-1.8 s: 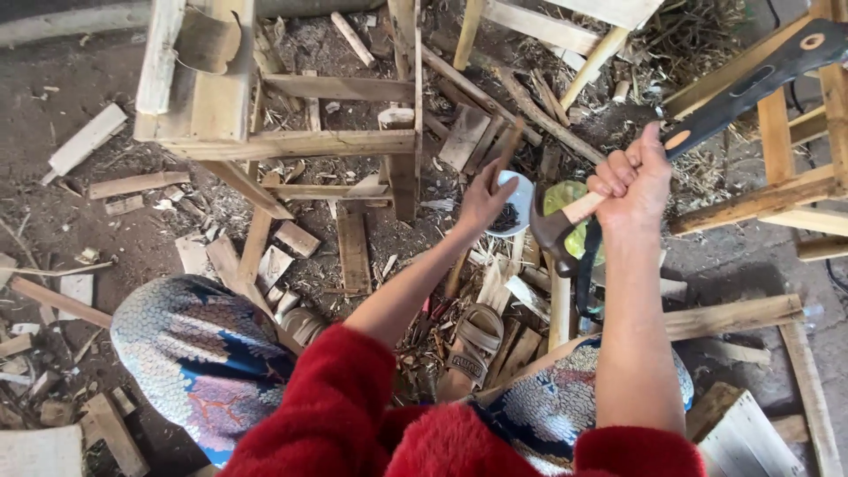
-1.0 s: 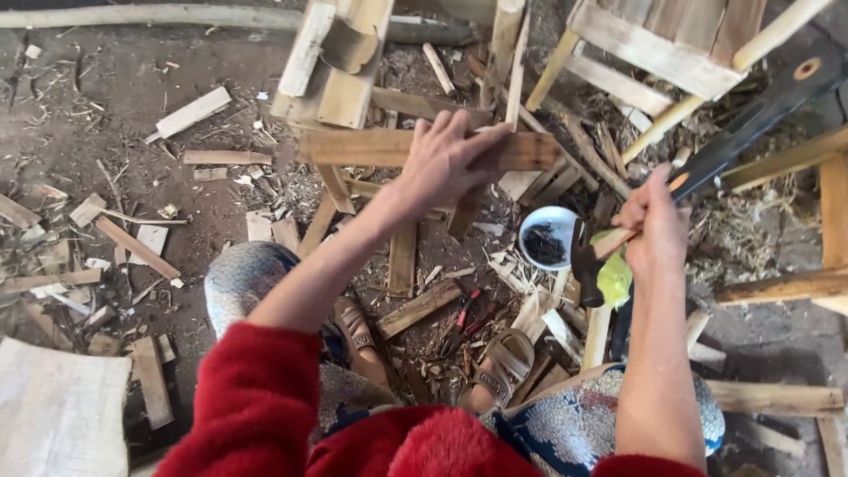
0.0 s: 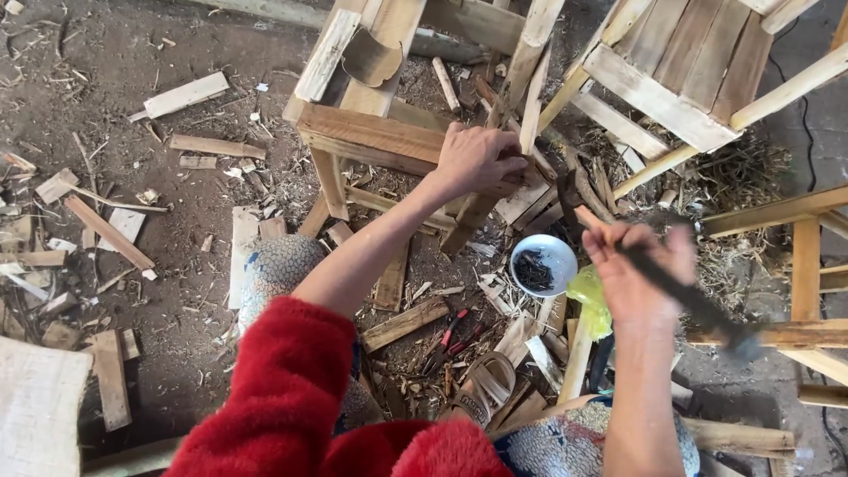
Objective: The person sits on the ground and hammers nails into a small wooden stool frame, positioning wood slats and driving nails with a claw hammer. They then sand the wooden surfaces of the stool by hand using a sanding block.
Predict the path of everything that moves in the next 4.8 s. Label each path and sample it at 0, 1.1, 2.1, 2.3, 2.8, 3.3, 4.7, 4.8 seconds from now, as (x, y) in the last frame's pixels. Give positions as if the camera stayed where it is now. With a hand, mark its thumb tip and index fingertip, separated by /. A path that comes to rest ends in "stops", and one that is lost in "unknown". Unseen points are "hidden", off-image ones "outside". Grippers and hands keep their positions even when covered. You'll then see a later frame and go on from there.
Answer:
claw hammer with black grip: (639, 260) (611, 277) (780, 410) (776, 410) (730, 368) (632, 303) (567, 259) (576, 259)
white bowl of nails: (543, 265) (543, 265) (535, 269) (539, 273) (565, 313) stops
left hand: (522, 163)/(515, 158) (508, 146)/(506, 146) (511, 284)/(506, 259) (514, 287)/(510, 265) (537, 325)/(533, 297) (512, 125)/(513, 118) (500, 143)/(501, 141) (508, 141)/(502, 142)
right hand: (687, 223)/(633, 239) (613, 244)/(605, 247) (843, 369)/(842, 378) (836, 365)/(832, 372) (778, 317)/(767, 320) (637, 248)/(620, 256) (539, 195)/(541, 217) (562, 187)/(561, 216)

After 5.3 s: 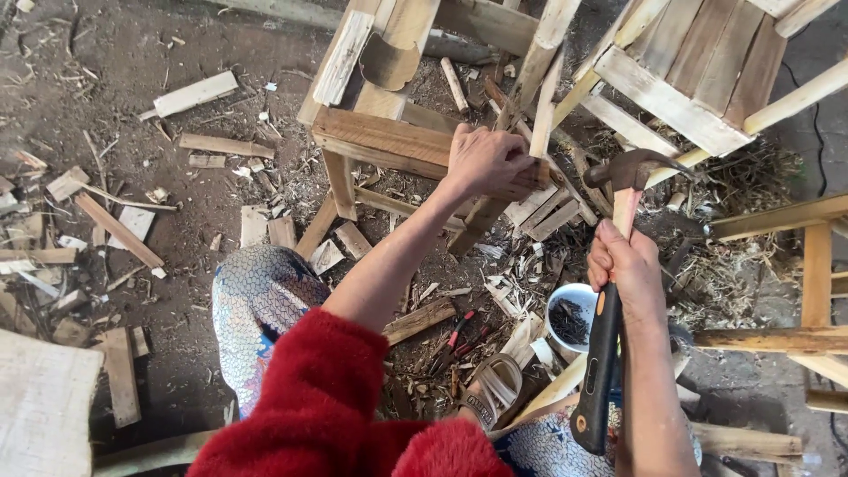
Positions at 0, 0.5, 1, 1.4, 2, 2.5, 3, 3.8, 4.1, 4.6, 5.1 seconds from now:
claw hammer with black grip: (608, 291) (604, 299) (599, 298) (564, 278) (499, 266) (573, 269) (602, 270) (639, 271) (652, 250) (645, 192) (670, 174)
reddish-brown wooden slat: (431, 146) (433, 145) (430, 144) (434, 148) (439, 147) (439, 151) (439, 152) (489, 133) (478, 217) (445, 230) (459, 250)
left hand: (532, 162)/(518, 165) (536, 155)/(512, 159) (534, 161)/(515, 161) (515, 161)/(507, 157) (488, 159)/(482, 160) (522, 165)/(507, 145) (518, 192)/(519, 154) (538, 148)/(527, 144) (522, 179)/(541, 155) (486, 189)/(500, 173) (507, 217)/(523, 194)
right hand: (607, 220)/(599, 240) (592, 228)/(588, 247) (589, 228)/(587, 250) (569, 217)/(551, 227) (501, 198)/(494, 211) (574, 190)/(559, 200) (596, 189)/(583, 203) (644, 199)/(633, 180) (674, 187)/(642, 197) (586, 205)/(588, 218) (635, 179)/(616, 211)

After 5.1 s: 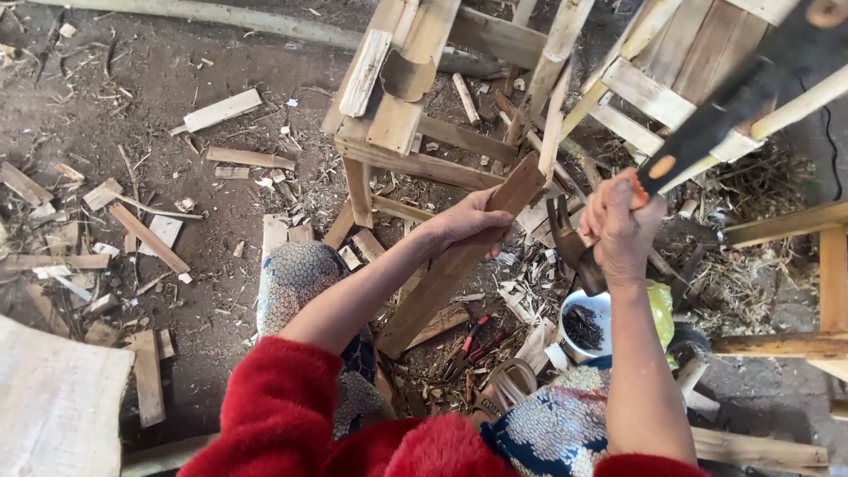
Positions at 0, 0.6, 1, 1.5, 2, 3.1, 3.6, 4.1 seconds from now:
claw hammer with black grip: (659, 170) (657, 170) (718, 200) (734, 225) (771, 300) (747, 356) (743, 355) (726, 288)
reddish-brown wooden slat: (464, 254) (475, 278) (518, 274) (555, 325) (601, 401) (609, 304) (586, 324) (591, 240)
left hand: (508, 219)/(523, 197) (525, 251)/(539, 237) (536, 276)/(519, 290) (573, 296)/(561, 314) (615, 353)/(614, 374) (632, 312)/(624, 310) (619, 310)/(616, 315) (607, 203)/(632, 216)
right hand: (625, 175)/(610, 207) (633, 168)/(611, 204) (722, 185)/(683, 211) (736, 206)/(700, 240) (754, 282)/(722, 306) (732, 334)/(718, 354) (721, 336)/(711, 356) (703, 275)/(693, 302)

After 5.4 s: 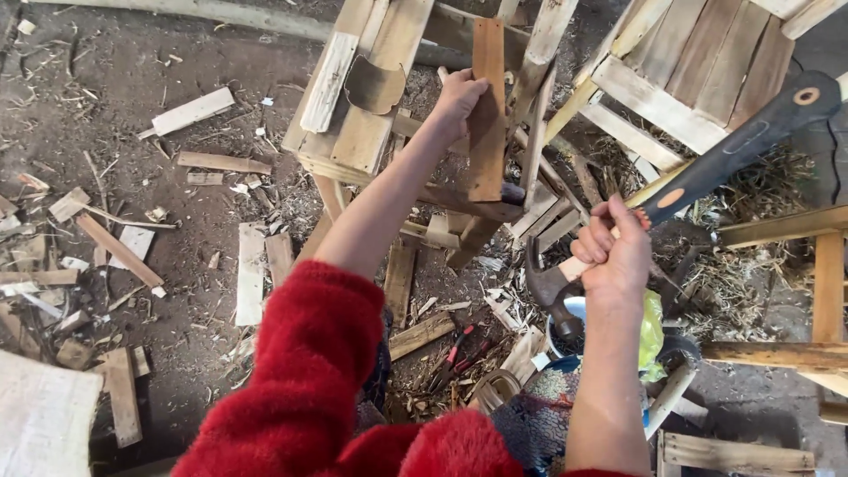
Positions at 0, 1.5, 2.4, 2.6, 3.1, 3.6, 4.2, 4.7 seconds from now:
claw hammer with black grip: (662, 203) (638, 199) (631, 238) (629, 242) (584, 257) (463, 320) (454, 369) (456, 358)
reddish-brown wooden slat: (488, 110) (506, 100) stops
curled piece of sandpaper: (375, 86) hidden (276, 58) (274, 126) (293, 254) stops
left hand: (483, 84)/(489, 77) (425, 4)/(415, 6) (252, 51)/(251, 37) (247, 115)/(243, 115) (259, 125)/(266, 124) (262, 135)/(266, 125) (307, 134)/(314, 122) (487, 146)/(471, 124)
right hand: (620, 196)/(606, 212) (610, 189)/(602, 202) (608, 204)/(604, 225) (614, 205)/(614, 227) (569, 234)/(575, 249) (481, 311)/(482, 317) (472, 319)/(462, 316) (573, 151)/(580, 153)

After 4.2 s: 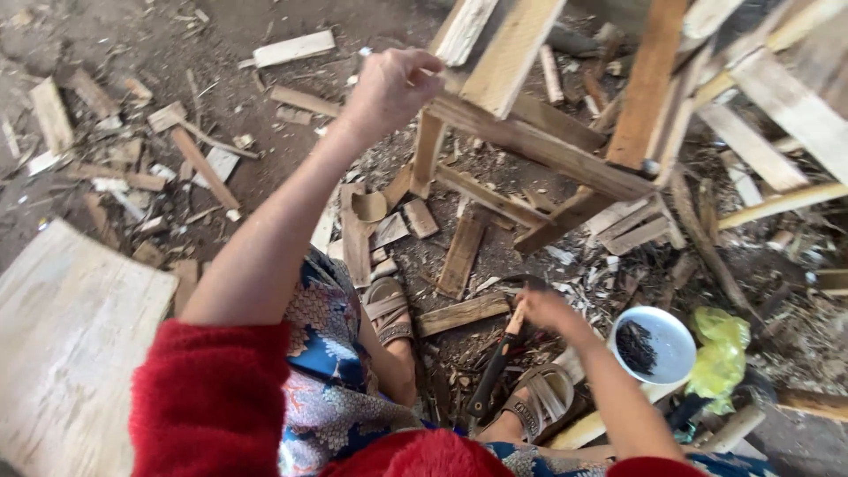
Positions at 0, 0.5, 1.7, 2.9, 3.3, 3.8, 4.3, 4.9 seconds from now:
left hand: (431, 80)/(441, 68) (609, 125)/(592, 101) (594, 176)/(568, 176) (578, 161)/(562, 169) (570, 161)/(558, 173) (573, 174)/(565, 172) (564, 176)/(562, 169) (561, 186)/(559, 170)
right hand: (526, 303)/(515, 298) (709, 145)/(705, 152) outside (699, 37)/(737, 8) (659, 90)/(702, 71) (739, 362)/(693, 326) (716, 453)/(684, 468) (676, 447)/(624, 443)

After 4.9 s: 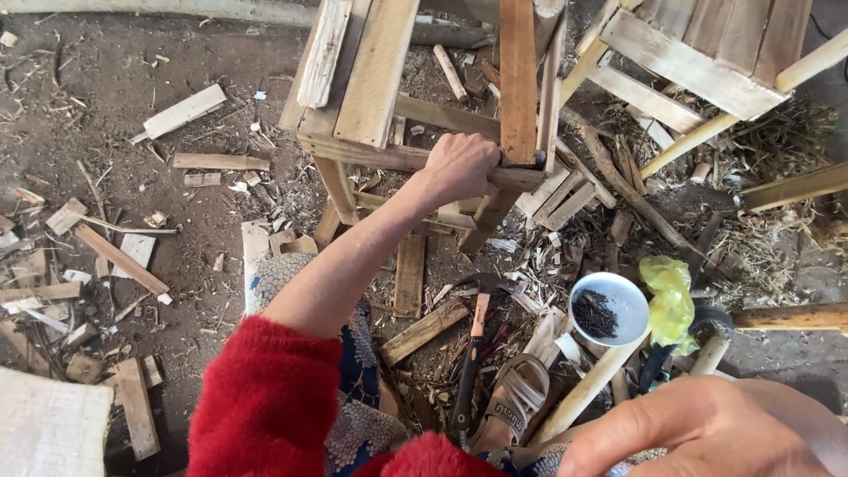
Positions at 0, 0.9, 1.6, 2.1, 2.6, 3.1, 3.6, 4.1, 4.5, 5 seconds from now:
reddish-brown wooden slat: (518, 73) (518, 73) (518, 73) (518, 69) (512, 69) (512, 64) (506, 38) (447, 59) (435, 58) (431, 60)
left hand: (483, 185)/(478, 170) (490, 183)/(489, 164) (487, 187)/(486, 170) (533, 131)/(517, 96) (514, 127)/(496, 87) (521, 125)/(505, 86) (501, 114)/(494, 70) (399, 125)/(397, 80) (406, 167)/(391, 119) (409, 167)/(397, 123)
right hand: (625, 447)/(579, 454) (525, 178)/(542, 146) (520, 188)/(542, 150) (520, 184)/(539, 146) (521, 186)/(534, 145) (524, 183)/(536, 144) (538, 90)/(543, 81) (446, 90)/(459, 87) (440, 93)/(451, 89) (438, 95)/(450, 96)

